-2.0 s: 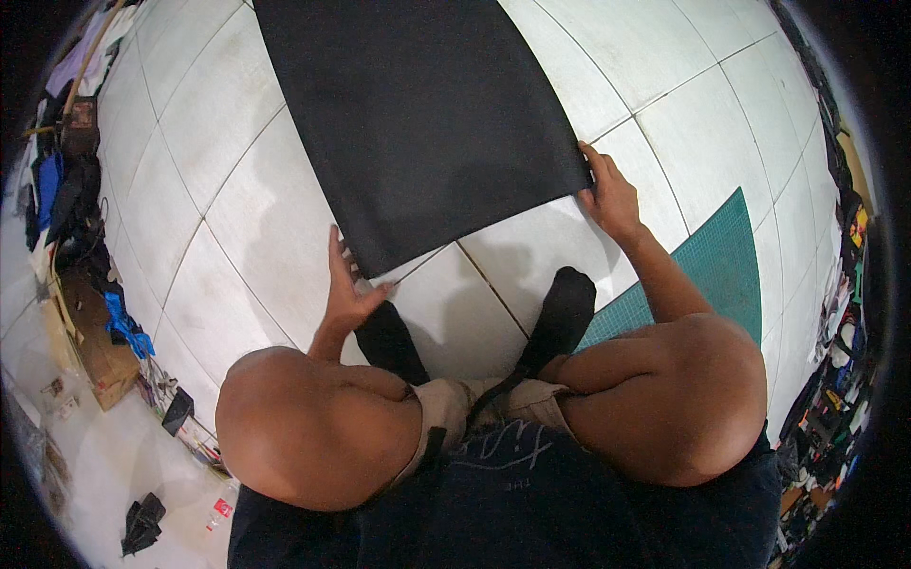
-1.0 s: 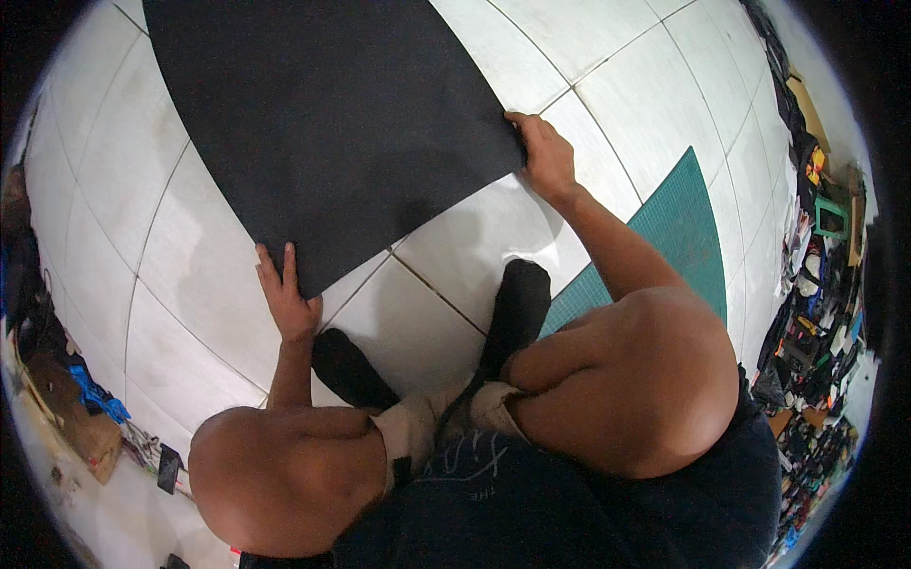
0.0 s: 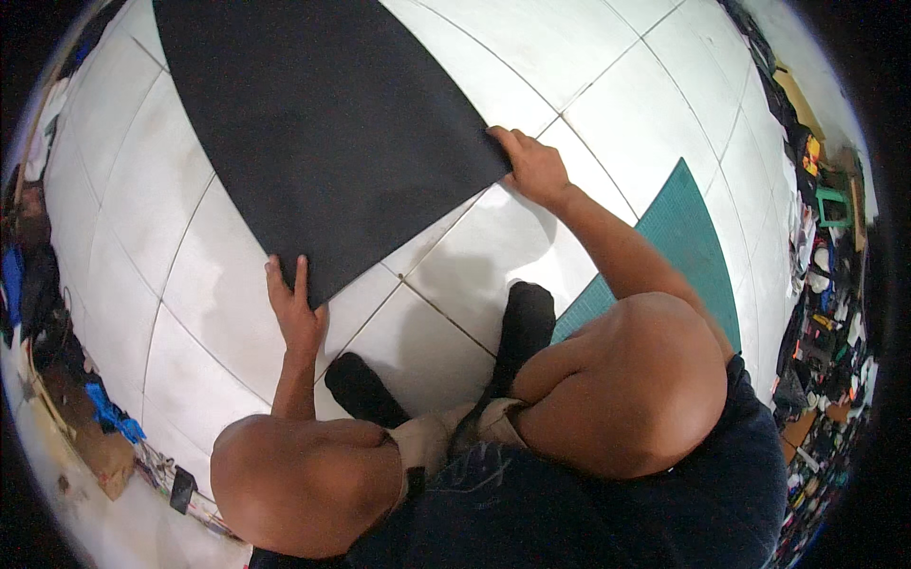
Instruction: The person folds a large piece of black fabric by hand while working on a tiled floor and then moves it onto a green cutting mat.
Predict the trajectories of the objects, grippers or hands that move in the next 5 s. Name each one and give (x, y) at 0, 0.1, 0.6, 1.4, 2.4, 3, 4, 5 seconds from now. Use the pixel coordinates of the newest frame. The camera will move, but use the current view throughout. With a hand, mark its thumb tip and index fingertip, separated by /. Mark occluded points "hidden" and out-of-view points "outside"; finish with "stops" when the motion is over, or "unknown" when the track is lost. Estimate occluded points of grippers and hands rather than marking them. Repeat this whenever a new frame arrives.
large folded black fabric: (320, 121) (320, 124) (304, 117) (301, 105) (251, 53) (282, 64) (496, 184) (496, 184)
left hand: (314, 298)/(301, 257) (312, 294)/(303, 252) (296, 274)/(285, 242) (302, 289)/(297, 276) (255, 204)/(272, 203) (270, 206)/(276, 207) (350, 302)/(340, 294) (511, 246)/(498, 240)
right hand: (504, 168)/(495, 133) (498, 162)/(492, 127) (486, 128)/(488, 122) (504, 159)/(502, 151) (483, 144)/(496, 147) (483, 146)/(498, 146) (516, 451)/(512, 447) (423, 508)/(429, 502)

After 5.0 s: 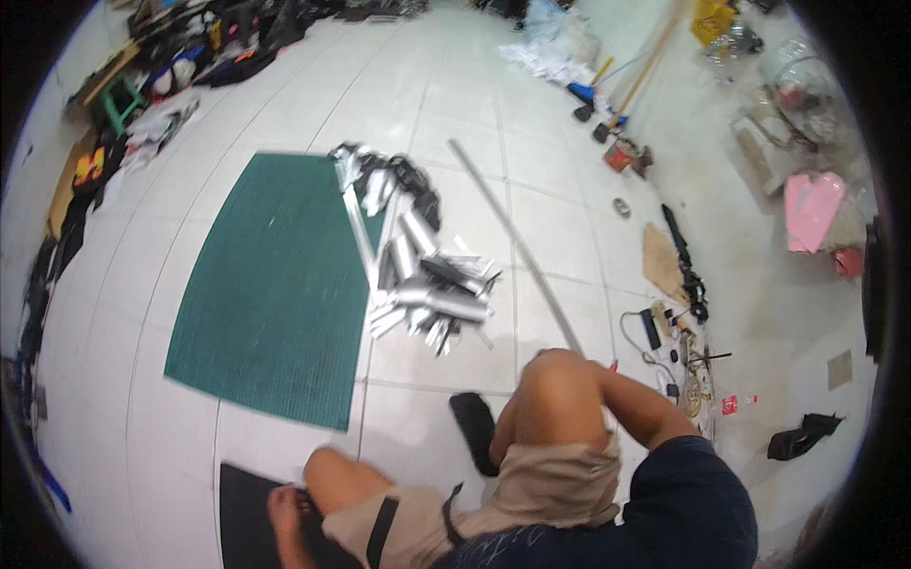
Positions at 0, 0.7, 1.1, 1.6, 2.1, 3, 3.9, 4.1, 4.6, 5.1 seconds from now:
large folded black fabric: (249, 526) (249, 526) (249, 526) (249, 526) (249, 526) (249, 526) (249, 526) (249, 526) (283, 568) outside
green cutting mat: (270, 284) (270, 284) (270, 284) (270, 284) (270, 284) (270, 284) (270, 284) (270, 284) (270, 284) (280, 305)
long metal ruler: (356, 223) (356, 223) (350, 195) (340, 194) (399, 190) (422, 264) (412, 279) stops
pile of silver and black fabric scraps: (431, 280) (421, 241) (413, 297) stops
left hand: (290, 487)/(293, 490) (327, 421)/(296, 409) (318, 428)/(283, 417) (322, 418)/(282, 415) (321, 418)/(281, 416) (325, 447)/(304, 434) (331, 517)/(329, 501) (336, 514)/(330, 502) (342, 506)/(324, 506) (325, 517)/(315, 516)
right hand: (529, 400)/(526, 390) (426, 285)/(412, 275) (407, 221)/(405, 217) (405, 213)/(412, 206) (437, 226)/(444, 225) (483, 313)/(488, 313) (395, 299)/(372, 290) (365, 326)/(328, 334) (359, 327)/(332, 325) (356, 310)/(333, 316)

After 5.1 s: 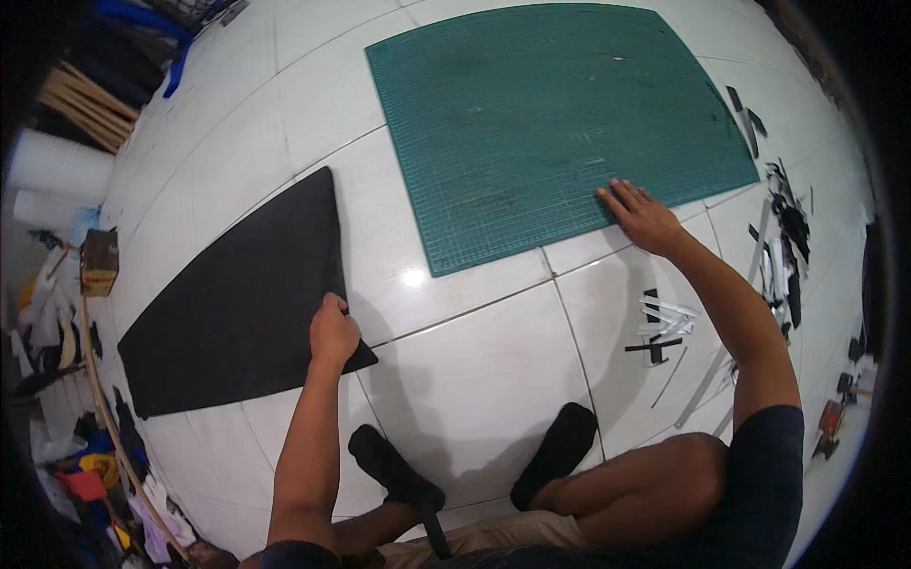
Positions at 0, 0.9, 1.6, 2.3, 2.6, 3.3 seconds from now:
large folded black fabric: (242, 306) (199, 285) (237, 294) (297, 287) (330, 292) (319, 302)
green cutting mat: (558, 128) (478, 177) (430, 243) (420, 238) (399, 257) (364, 267)
left hand: (347, 318)/(341, 307) (187, 241)/(191, 227) (314, 282)/(316, 265) (439, 273)/(442, 262) (487, 292)/(488, 280) (288, 396)/(294, 390)
right hand: (627, 218)/(603, 192) (475, 297)/(455, 282) (670, 193)/(685, 174) (569, 206)/(594, 194) (527, 243)/(552, 215) (495, 292)/(518, 268)

